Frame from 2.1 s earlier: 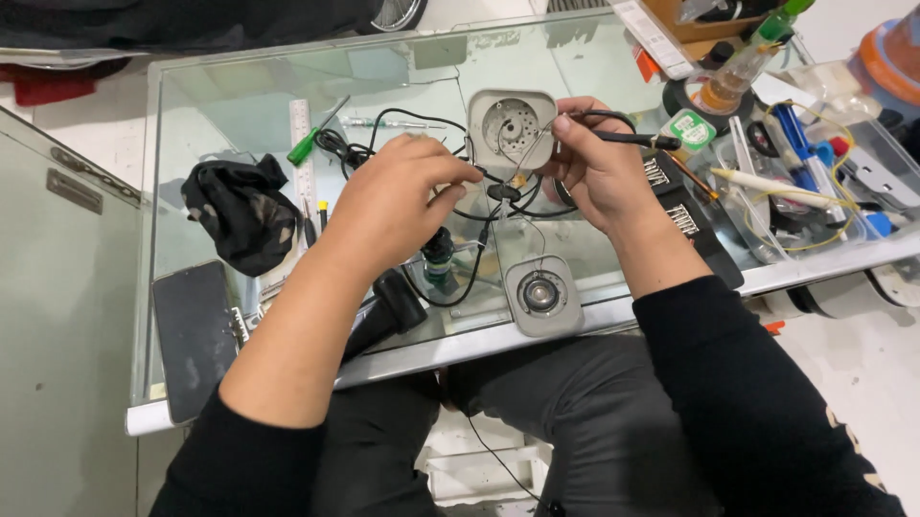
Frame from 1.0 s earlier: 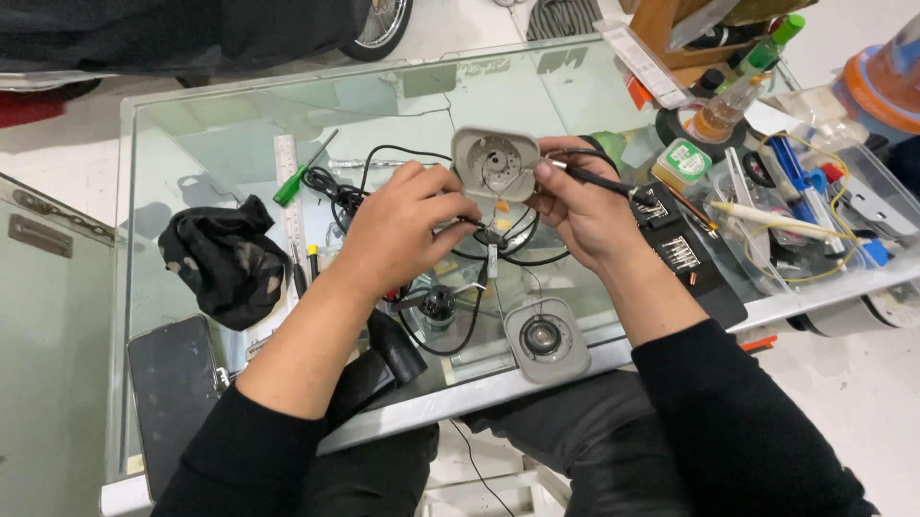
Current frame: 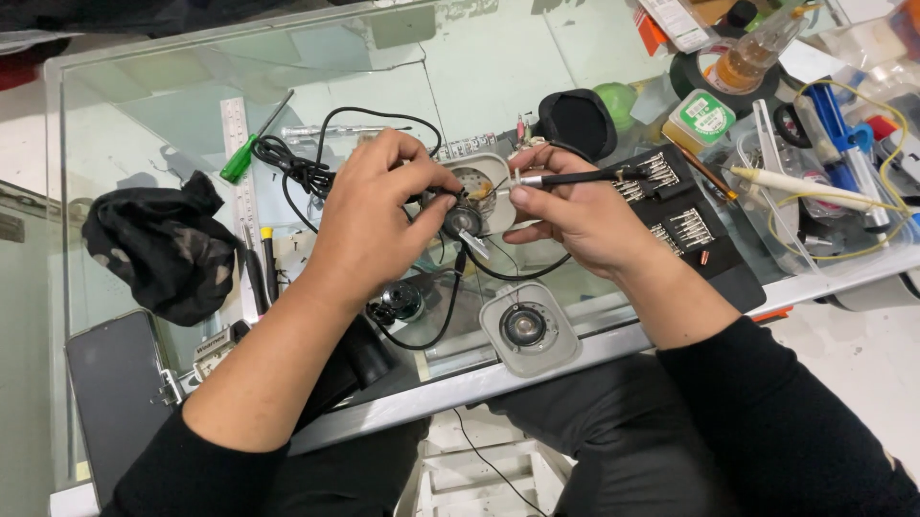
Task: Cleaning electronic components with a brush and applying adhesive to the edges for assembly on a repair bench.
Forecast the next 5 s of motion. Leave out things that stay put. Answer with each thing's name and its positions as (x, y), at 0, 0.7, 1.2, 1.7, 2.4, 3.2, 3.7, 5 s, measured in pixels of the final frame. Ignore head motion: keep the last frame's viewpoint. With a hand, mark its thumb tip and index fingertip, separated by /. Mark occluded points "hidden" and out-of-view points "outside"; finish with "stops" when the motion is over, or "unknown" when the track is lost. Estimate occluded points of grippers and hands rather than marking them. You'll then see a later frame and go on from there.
gray earcup shell with black arm: (477, 195) (474, 205) (474, 211) (466, 216) (456, 198) (456, 190) (459, 194) (464, 205)
round speaker driver with cord: (461, 221) (457, 230) (455, 225) (449, 231) (441, 217) (439, 213) (451, 209) (448, 223)
curved black headband cable: (529, 276) (529, 276) (529, 276) (529, 276) (528, 271) (554, 210) (592, 151) (578, 185)
left hand: (446, 198)/(452, 189) (441, 205)/(456, 196) (438, 201)/(448, 172) (430, 208)/(438, 191) (420, 195)/(423, 181) (416, 192)/(419, 180) (418, 196)/(422, 179) (454, 260)/(459, 198)
right hand: (512, 189)/(511, 166) (513, 200)/(514, 187) (510, 203)/(506, 194) (502, 199)/(495, 203) (499, 248)/(499, 253) (536, 224)/(552, 237) (599, 131)/(575, 117) (579, 149)/(568, 145)

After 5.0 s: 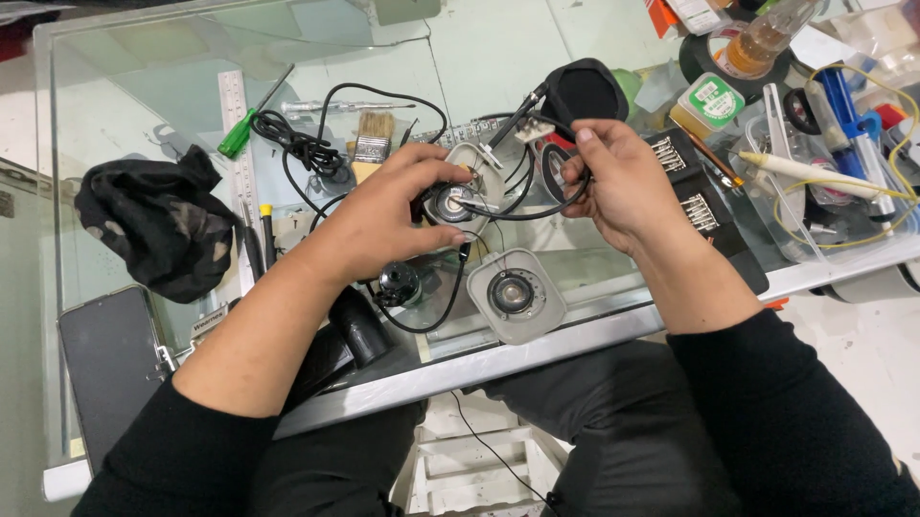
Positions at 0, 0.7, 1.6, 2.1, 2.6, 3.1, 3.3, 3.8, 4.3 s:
round speaker driver with cord: (453, 203) (456, 204) (454, 203) (454, 201) (454, 203) (450, 203) (452, 197) (449, 174) (435, 155)
curved black headband cable: (586, 165) (558, 165) (571, 158) (617, 135) (617, 126) stops
left hand: (458, 240)/(464, 177) (465, 235)/(464, 182) (456, 228)/(460, 180) (460, 225)/(467, 179) (456, 227)/(462, 179) (456, 223)/(462, 174) (451, 220)/(457, 170) (456, 196)/(453, 148) (427, 149)/(436, 144)
right hand: (586, 130)/(574, 127) (521, 230)/(509, 225) (550, 231)/(540, 223) (619, 190)/(597, 189) (612, 160)/(618, 143) (532, 157)/(526, 155) (501, 176)/(505, 165) (502, 177)/(499, 162) (502, 175)/(501, 155)

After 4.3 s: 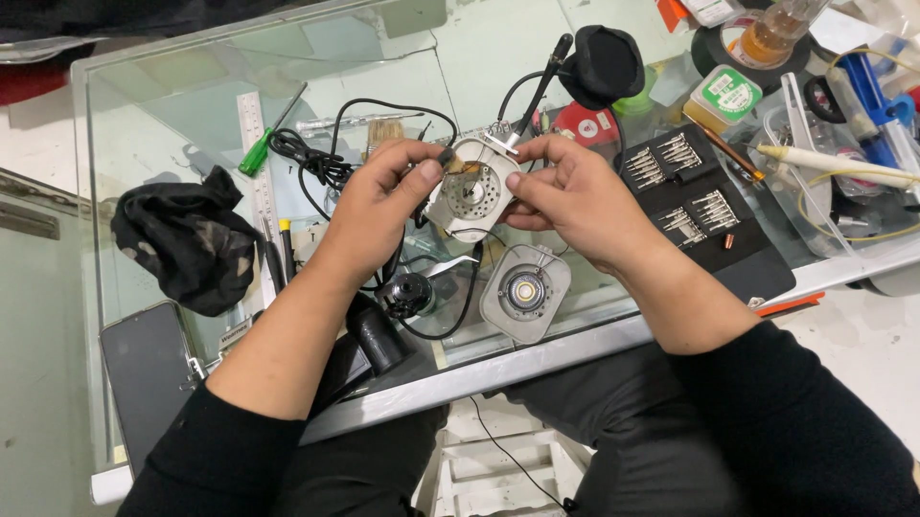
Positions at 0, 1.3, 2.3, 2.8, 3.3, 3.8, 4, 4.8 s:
gray earcup shell with black arm: (473, 188) (480, 183) (484, 182) (485, 193) (481, 189) (488, 178) (494, 171) (517, 153)
round speaker driver with cord: (443, 165) (467, 193) (476, 209) (474, 202) (475, 197) (486, 184) (490, 177) (513, 159)
left hand: (434, 160)/(444, 154) (469, 215)/(475, 167) (469, 229)/(480, 178) (473, 224)/(476, 177) (466, 218)/(479, 167) (455, 209)/(459, 143) (440, 193)/(447, 154) (466, 193)/(457, 160)
right hand: (510, 182)/(509, 161) (520, 182)/(512, 157) (525, 172)/(518, 157) (496, 201)/(504, 169) (498, 205)/(496, 164) (513, 183)/(514, 149) (522, 174)/(516, 136) (511, 161)/(541, 126)

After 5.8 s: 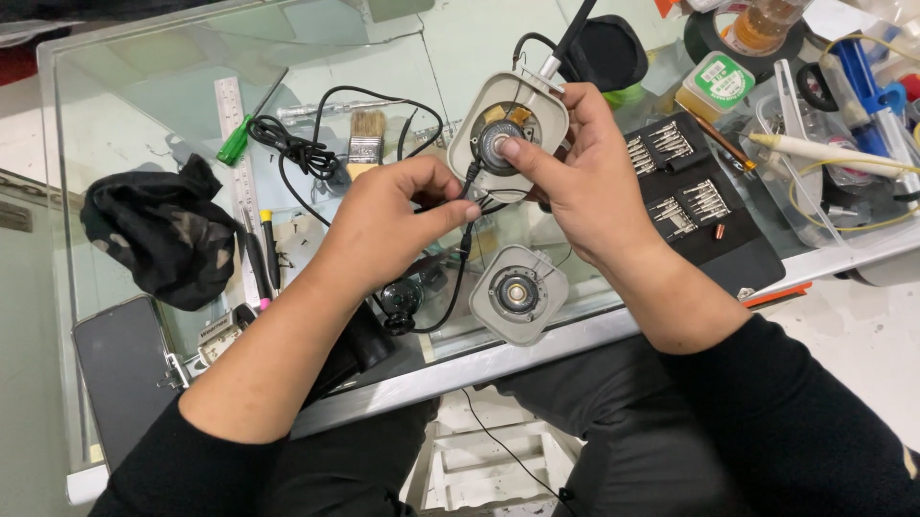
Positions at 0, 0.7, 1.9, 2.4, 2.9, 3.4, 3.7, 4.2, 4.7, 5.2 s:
gray earcup shell with black arm: (507, 135) (505, 134) (490, 162) hidden hidden hidden (481, 194) (481, 194) (481, 194) (476, 163)
round speaker driver with cord: (500, 145) (497, 145) hidden hidden hidden hidden (491, 205) (491, 205) (491, 205) (484, 166)
left hand: (475, 210)/(449, 209) (466, 199)/(438, 222) (423, 382)/(406, 392) unknown
right hand: (504, 140)/(536, 109) (522, 126)/(539, 110) (527, 134)/(552, 155) unknown

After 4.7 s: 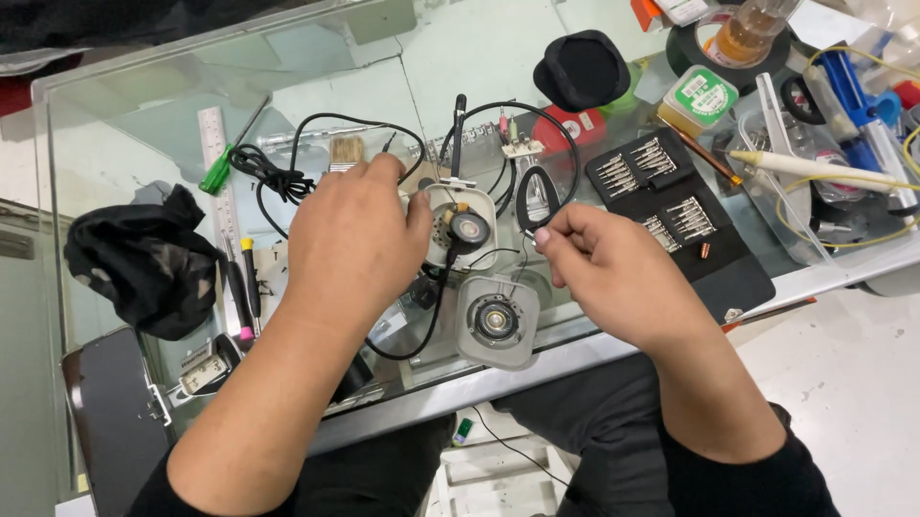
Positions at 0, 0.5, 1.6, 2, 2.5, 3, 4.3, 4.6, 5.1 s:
gray earcup shell with black arm: (459, 218) (450, 190) (476, 204) (475, 206) (473, 213) stops
round speaker driver with cord: (467, 228) (459, 192) (477, 222) (446, 219) (419, 210) (447, 215) (457, 214) stops
left hand: (421, 205)/(401, 185) (408, 182)/(409, 177) (471, 249)/(474, 190) (445, 252)/(444, 193) (411, 231)/(428, 176) (469, 230)/(433, 191) (474, 218)/(447, 188) (490, 241)/(446, 199) (458, 236)/(449, 196)
right hand: (546, 235)/(544, 259) (534, 240)/(510, 232) (512, 242)/(512, 186) (511, 240)/(509, 185) (509, 243)/(508, 186) (508, 243)/(501, 190) (501, 246)/(500, 190) (504, 246)/(502, 192) (503, 241)/(503, 199)

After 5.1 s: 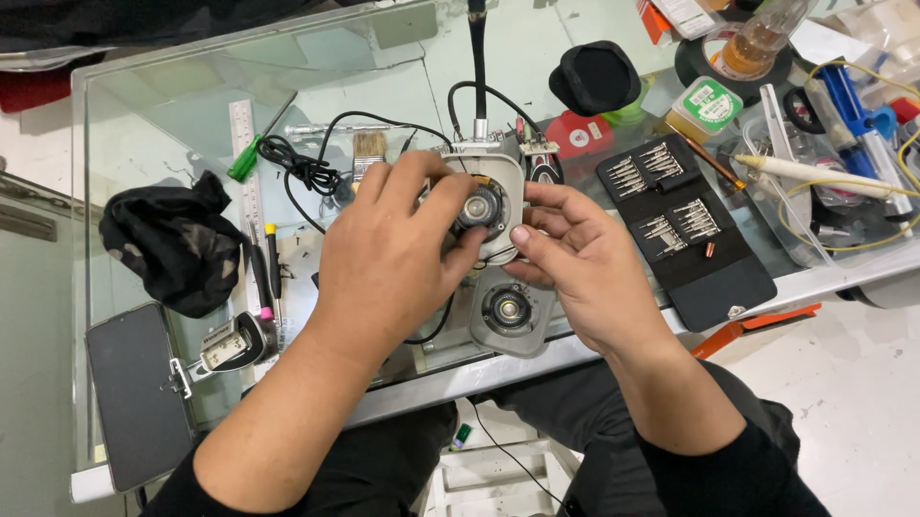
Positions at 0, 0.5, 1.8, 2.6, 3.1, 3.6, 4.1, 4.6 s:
gray earcup shell with black arm: (484, 205) (491, 200) (569, 194) (573, 192) (563, 195) (553, 202) (557, 212) (566, 206)
round speaker driver with cord: (479, 207) (490, 208) (566, 200) (570, 198) (565, 207) (556, 226) (561, 235) (574, 226)
left hand: (475, 224)/(470, 184) (492, 231)/(487, 187) (515, 253)/(518, 260) (511, 256)/(508, 267) (509, 258)/(497, 281) (504, 252)/(505, 265) (508, 258)/(518, 272) (392, 180)/(403, 180)
right hand: (517, 231)/(517, 193) (526, 224)/(531, 199) (561, 188)/(565, 155) (572, 185)/(559, 154) (550, 207)/(550, 172) (614, 179)/(551, 163) (648, 179)/(557, 164) (644, 167)/(570, 145)

